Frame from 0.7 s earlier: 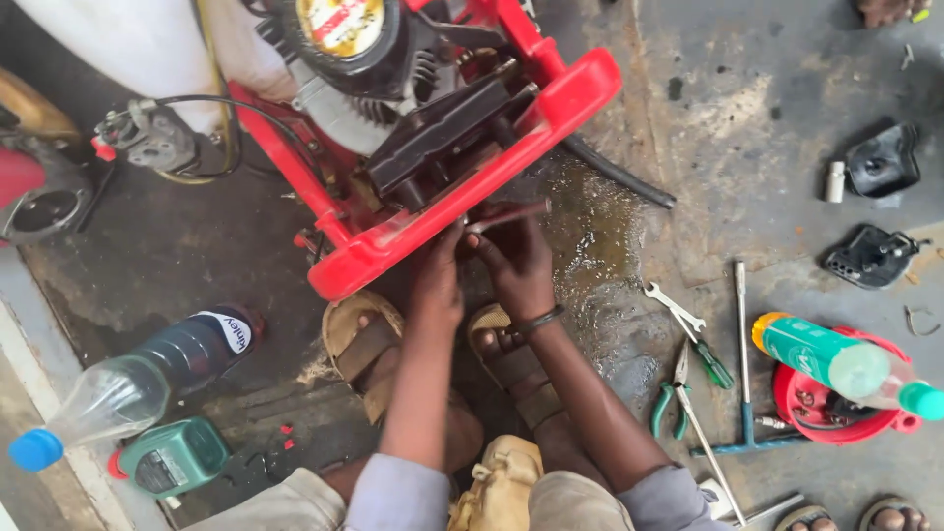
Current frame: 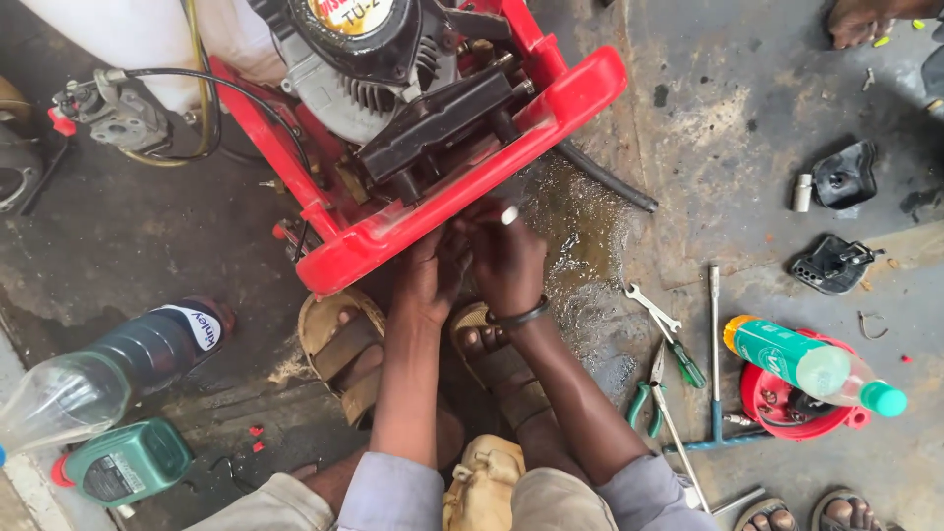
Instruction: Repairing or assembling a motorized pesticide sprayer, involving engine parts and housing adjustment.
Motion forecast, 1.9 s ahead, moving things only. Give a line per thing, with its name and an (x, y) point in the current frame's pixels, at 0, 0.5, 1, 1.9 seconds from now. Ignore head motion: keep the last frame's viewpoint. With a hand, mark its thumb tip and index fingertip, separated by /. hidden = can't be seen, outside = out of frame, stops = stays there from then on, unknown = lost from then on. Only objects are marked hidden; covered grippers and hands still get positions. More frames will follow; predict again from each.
metal T-handle socket wrench: (499, 218) (495, 209) (482, 246) (506, 207)
left hand: (438, 221)/(445, 213) (436, 213)/(447, 193) (437, 208)/(457, 185) (460, 210)/(453, 192)
right hand: (469, 226)/(477, 219) (486, 212)/(486, 199) (456, 250)/(466, 235) (494, 209)/(505, 206)

